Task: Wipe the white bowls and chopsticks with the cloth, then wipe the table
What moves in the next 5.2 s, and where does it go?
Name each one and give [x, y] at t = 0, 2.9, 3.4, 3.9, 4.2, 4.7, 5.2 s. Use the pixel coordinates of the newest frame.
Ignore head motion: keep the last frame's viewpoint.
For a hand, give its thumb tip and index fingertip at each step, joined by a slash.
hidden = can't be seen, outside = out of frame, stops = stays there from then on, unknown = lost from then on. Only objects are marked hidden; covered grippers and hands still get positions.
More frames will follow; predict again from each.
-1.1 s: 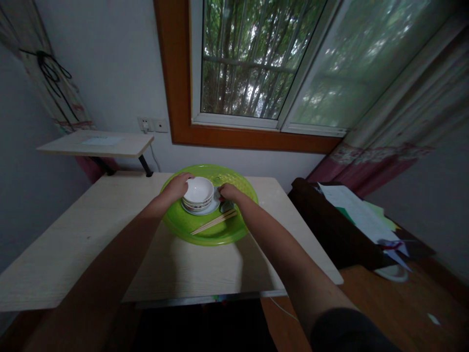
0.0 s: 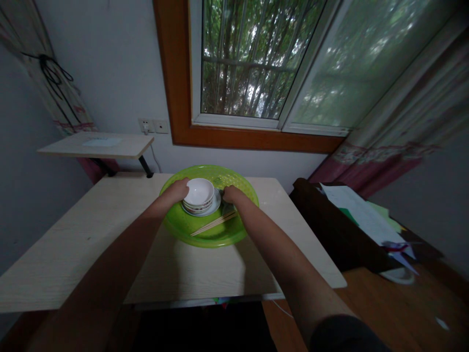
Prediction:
stack of white bowls: [199, 207] [202, 201] stops
white plate with patterned rim: [203, 212] [203, 212] [203, 212] [203, 212] [213, 204] [204, 208] [203, 209]
left hand: [186, 188]/[191, 182] [193, 185]/[193, 179] [194, 186]/[193, 177] [198, 188]/[204, 188] [205, 216]/[208, 217] [196, 207]/[190, 212] [198, 186]/[195, 186]
right hand: [224, 199]/[225, 195] [221, 189]/[219, 186] [223, 198]/[223, 193] unknown

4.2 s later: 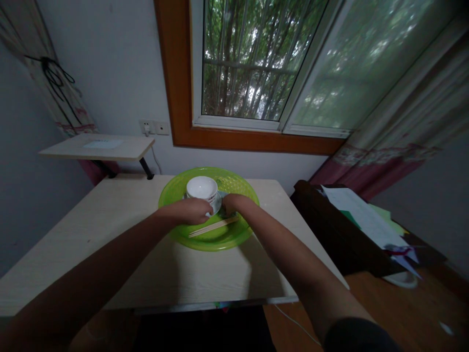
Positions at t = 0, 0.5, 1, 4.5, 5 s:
white bowl: [202, 188] [202, 188] [202, 188] [221, 223] [221, 223]
stack of white bowls: [204, 199] [204, 199] [203, 202] hidden [199, 187]
white plate with patterned rim: [213, 206] [204, 210] [203, 212] [201, 208] [200, 207]
left hand: [205, 218]/[209, 220] [197, 209]/[191, 215] [199, 188]/[196, 188] unknown
right hand: [230, 218]/[225, 213] [227, 198]/[226, 197] [230, 187]/[228, 186] [219, 205]/[223, 208] [220, 207]/[222, 207]

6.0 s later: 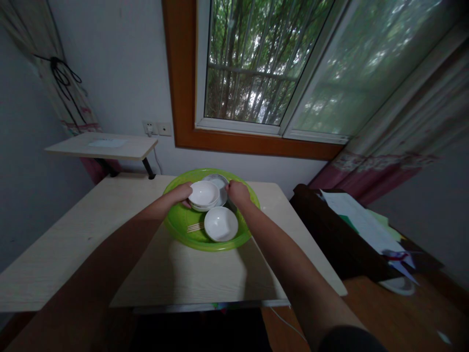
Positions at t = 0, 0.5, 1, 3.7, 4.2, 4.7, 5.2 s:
stack of white bowls: [202, 196] [202, 199] hidden [190, 206] stops
white plate with patterned rim: [217, 190] [219, 187] [223, 183] hidden [203, 185] [209, 188] [203, 187]
grey cloth: hidden hidden hidden [208, 184] [206, 195] [195, 195] [209, 182]
right hand: [228, 187]/[230, 188] [235, 184]/[234, 183] [242, 179]/[241, 180] [201, 196]/[200, 182] [209, 197]/[211, 199] [202, 202]/[194, 194] [212, 188]/[214, 188]

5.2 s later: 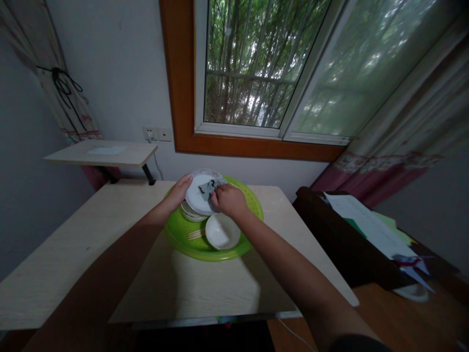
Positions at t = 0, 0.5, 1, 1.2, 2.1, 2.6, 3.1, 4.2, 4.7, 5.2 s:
white plate with patterned rim: [204, 193] [207, 191] [206, 200] [204, 195] [200, 184] [202, 188] [203, 190] [205, 196] [204, 190] [205, 195]
grey cloth: [210, 188] [191, 203] [203, 186] [207, 182] [194, 197] [211, 188] [201, 201] [212, 185] [204, 206] [196, 204]
left hand: [194, 177]/[198, 176] [193, 177]/[197, 176] [199, 181]/[204, 179] [196, 178]/[200, 175] [184, 173]/[185, 172] [189, 174]/[193, 175] [189, 175]/[192, 175] [195, 178]/[199, 178] [192, 176]/[196, 177] unknown
right hand: [213, 194]/[216, 194] [201, 213]/[192, 207] [203, 201]/[202, 188] [208, 194]/[211, 182] [204, 208]/[199, 205] [216, 192]/[218, 194] [206, 204]/[210, 208] [211, 191]/[216, 192] [206, 206]/[205, 210] [198, 213]/[190, 202]

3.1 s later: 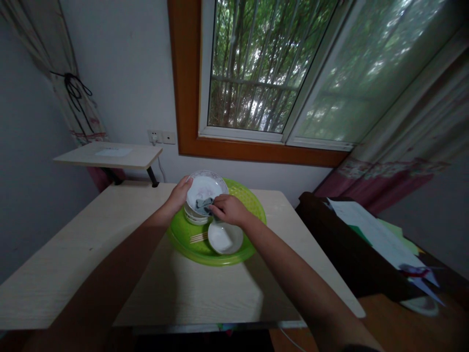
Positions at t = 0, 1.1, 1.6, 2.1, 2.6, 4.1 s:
white plate with patterned rim: [207, 194] [208, 199] [207, 193] [208, 198] stops
grey cloth: [204, 204] [215, 188] [208, 210] [200, 208] [211, 189] [215, 188]
right hand: [209, 207]/[213, 212] [214, 195]/[219, 196] [209, 210]/[208, 213] [202, 216]/[194, 205] [207, 204]/[209, 189] [213, 199]/[215, 189]

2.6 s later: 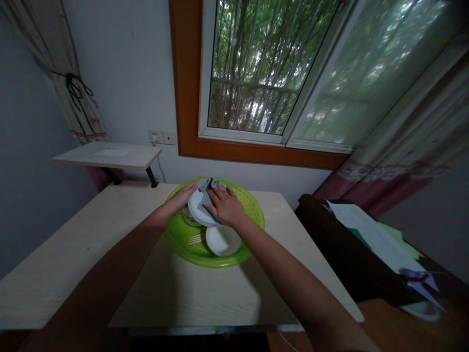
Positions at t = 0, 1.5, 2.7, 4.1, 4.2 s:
grey cloth: [210, 190] [213, 189] [199, 211] stops
right hand: [205, 205]/[207, 190] [211, 200]/[214, 190] [201, 211]/[197, 199] [202, 212]/[194, 209] [203, 211]/[195, 207]

